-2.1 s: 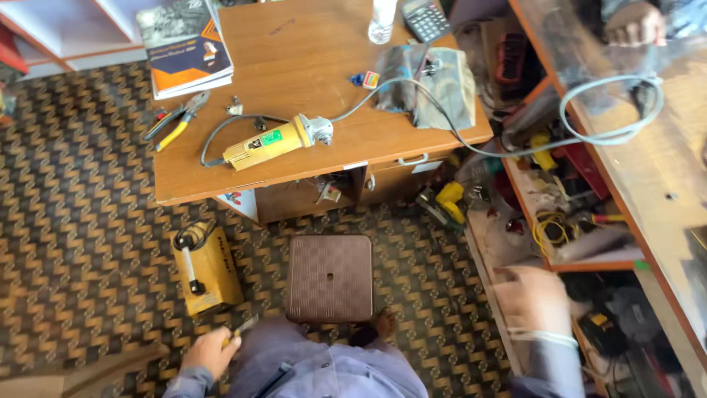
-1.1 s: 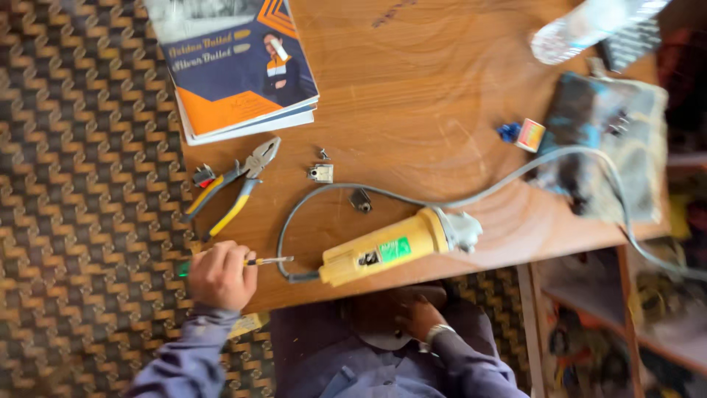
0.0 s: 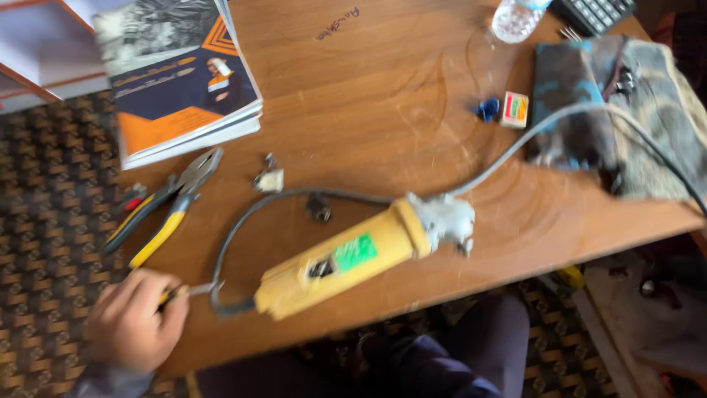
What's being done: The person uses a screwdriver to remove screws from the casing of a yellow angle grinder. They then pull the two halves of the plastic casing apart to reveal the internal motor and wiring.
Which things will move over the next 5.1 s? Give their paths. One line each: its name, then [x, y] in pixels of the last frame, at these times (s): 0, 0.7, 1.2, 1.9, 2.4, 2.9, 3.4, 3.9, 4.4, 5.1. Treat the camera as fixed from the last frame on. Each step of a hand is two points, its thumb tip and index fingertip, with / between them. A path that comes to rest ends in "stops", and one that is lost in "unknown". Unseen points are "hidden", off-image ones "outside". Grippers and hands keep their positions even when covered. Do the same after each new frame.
yellow angle grinder: [359, 254] [359, 254] [359, 254] [359, 254] [319, 192] [330, 192] [345, 204] [326, 192] [301, 200] [293, 198]
green-handled screwdriver: [168, 295] hidden hidden [393, 197] [378, 197] [382, 199] [371, 201] [382, 201] [371, 226] [352, 227]
left hand: [179, 289]/[172, 286] [231, 255]/[220, 246] unknown
right hand: [340, 330]/[335, 313] [299, 356]/[288, 345] [339, 306]/[328, 286] [419, 207]/[432, 174] [422, 183]/[439, 152] [408, 181]/[430, 166] [393, 180]/[413, 160] [408, 187]/[430, 182] [404, 238]/[393, 233] [385, 254]/[380, 229]

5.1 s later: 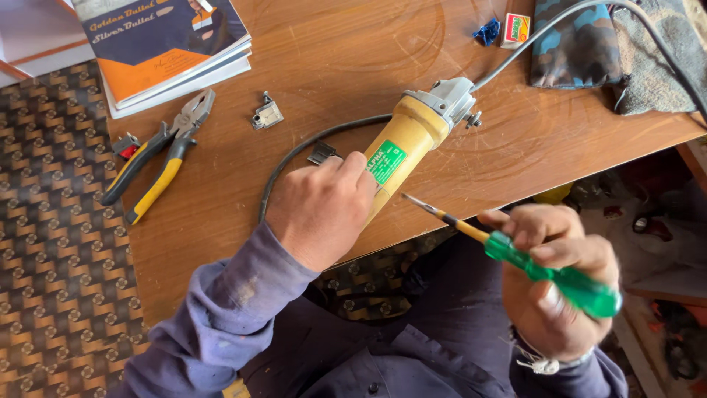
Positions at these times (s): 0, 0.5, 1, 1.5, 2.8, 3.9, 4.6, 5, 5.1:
green-handled screwdriver: [499, 247] [479, 222] [436, 212] [442, 216] [474, 213] [464, 238] [455, 241] stops
small carbon brush: hidden hidden hidden hidden hidden [358, 166] [287, 169] stops
left hand: [361, 193]/[354, 195] [353, 190]/[347, 185] [351, 195]/[345, 186] [356, 190]/[350, 187] [357, 194]/[355, 190] [339, 158]/[340, 161] [231, 157]/[216, 137] [358, 255]/[321, 196] [363, 261]/[326, 202]
right hand: [547, 299]/[540, 261] [501, 249]/[521, 227] [437, 237]/[450, 218] [450, 239]/[462, 224] [543, 201]/[539, 198] [504, 227]/[497, 219] [494, 229]/[487, 221] stops

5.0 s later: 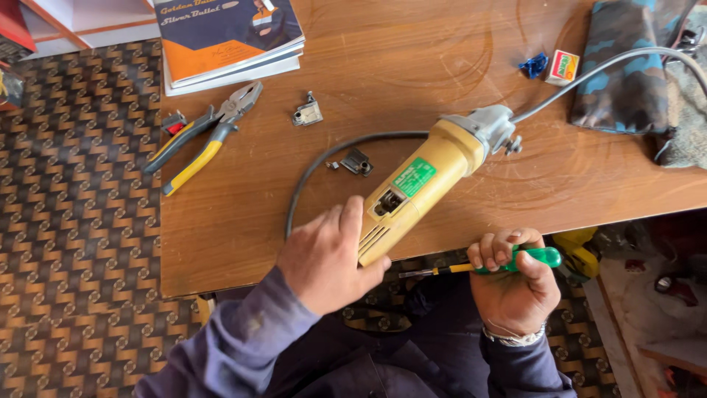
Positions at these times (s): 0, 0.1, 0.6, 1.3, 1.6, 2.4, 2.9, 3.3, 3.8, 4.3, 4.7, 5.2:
yellow angle grinder: [420, 180] [422, 186] [420, 189] [430, 200] [425, 209] [415, 204] [413, 185] [421, 186] stops
green-handled screwdriver: [482, 265] [483, 266] [484, 265] [453, 253] [474, 235] [446, 189] [442, 165] [527, 282] [444, 295] [368, 290] [358, 293] [358, 292]
left hand: [385, 261]/[358, 197] [390, 268]/[363, 204] [355, 224]/[371, 224] [373, 213]/[365, 208] [379, 163]/[376, 146] [355, 119]/[340, 110] [368, 236]/[361, 179] [376, 245]/[365, 181] [380, 245]/[368, 180] [379, 241]/[366, 181] stops
right hand: [527, 259]/[517, 248] [528, 259]/[518, 248] [526, 257]/[512, 246] [431, 234]/[464, 213] [458, 232]/[468, 185] [425, 222]/[420, 173] [411, 185]/[415, 156] [625, 383]/[547, 316] [486, 366]/[465, 348] [348, 372]/[354, 348] [326, 368]/[333, 347] [324, 378]/[343, 347]

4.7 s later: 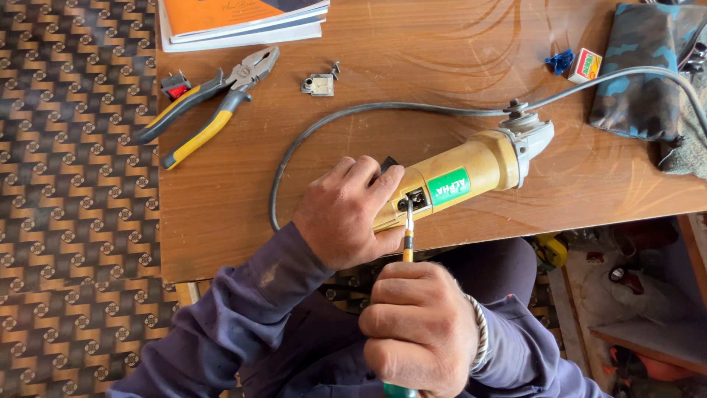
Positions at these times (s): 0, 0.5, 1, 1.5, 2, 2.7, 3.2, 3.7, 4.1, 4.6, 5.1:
yellow angle grinder: [447, 181] [447, 178] [448, 179] [447, 176] [446, 172] [448, 178] [444, 184] [446, 183] [446, 183] [442, 195] [442, 196]
green-handled screwdriver: [405, 293] [412, 293] [408, 291] [379, 293] [394, 287] [418, 313] [452, 308] [465, 311] [460, 313] [469, 256] [450, 227]
small carbon brush: hidden hidden hidden hidden hidden hidden hidden [400, 150] [352, 120] hidden hidden
left hand: [404, 227]/[401, 167] [407, 227]/[400, 167] [407, 227]/[400, 167] [404, 218]/[399, 164] [407, 219]/[398, 163] [414, 218]/[414, 171] [414, 202]/[416, 197] [383, 149]/[384, 150] [328, 115]/[334, 115] [354, 205]/[366, 203] [353, 176]/[358, 165]
right hand: [374, 373]/[379, 350] [383, 389]/[393, 352] [385, 387]/[389, 348] [322, 387]/[355, 352] [339, 392]/[364, 345] [380, 382]/[387, 371] [415, 376]/[428, 361] [428, 395]/[440, 354] [409, 395]/[432, 350] [445, 235]/[450, 195] [446, 222]/[445, 179]

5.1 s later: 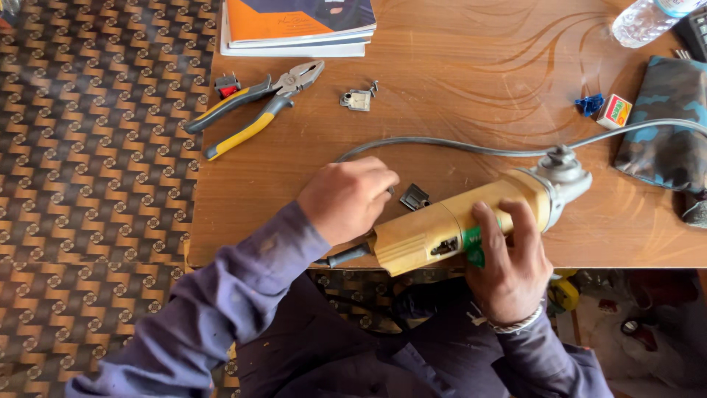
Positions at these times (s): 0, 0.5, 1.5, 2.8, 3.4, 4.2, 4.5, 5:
yellow angle grinder: [470, 219] [475, 228] [471, 220] [470, 210] [467, 213] [468, 203] [467, 210] [466, 219]
green-handled screwdriver: [475, 249] [490, 254] [500, 258] [487, 248] [488, 248] [502, 246] [504, 251] [490, 270]
small black brush cover: [414, 198] [414, 198] [414, 198] [413, 187] [384, 159] [345, 120] stops
small carbon brush: hidden hidden [376, 158] [379, 103] stops
left hand: [386, 191]/[392, 180] [399, 193]/[408, 187] [366, 174]/[384, 160] [399, 177]/[424, 169] [377, 164]/[377, 125] [430, 248]/[434, 185] [417, 249]/[429, 186] [388, 264]/[387, 206]
right hand: [470, 244]/[476, 202] [477, 249]/[485, 206] [485, 256]/[494, 196] [467, 241]/[483, 190] [462, 244]/[485, 193] [483, 238]/[502, 195] [488, 238]/[503, 199] [471, 248]/[498, 213]

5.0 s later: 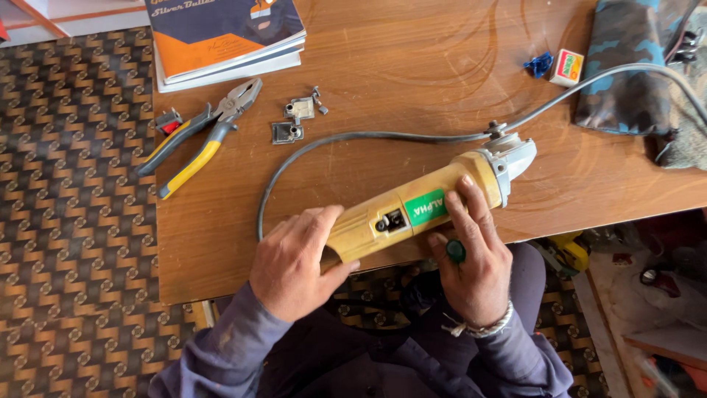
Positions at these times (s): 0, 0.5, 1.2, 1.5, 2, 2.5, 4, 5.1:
yellow angle grinder: [425, 206] [453, 221] [455, 166] [490, 115] [516, 98] [508, 114] [497, 140] [497, 140]
green-handled screwdriver: [455, 253] [446, 322] [484, 242] [537, 300] [607, 287] [593, 288] [510, 324] [475, 327]
left hand: [355, 264]/[339, 207] [413, 325]/[385, 246] [451, 246]/[449, 220] [457, 173]/[482, 180] [505, 136]/[516, 148] [524, 168]/[526, 171] [476, 306]/[471, 284] [454, 317]/[418, 302]
right hand: [435, 234]/[451, 194] [456, 283]/[455, 247] [480, 218]/[469, 183] [565, 279]/[544, 256] [667, 323]/[642, 305] [632, 321]/[620, 299] [522, 347]/[511, 305] [476, 345]/[479, 318]

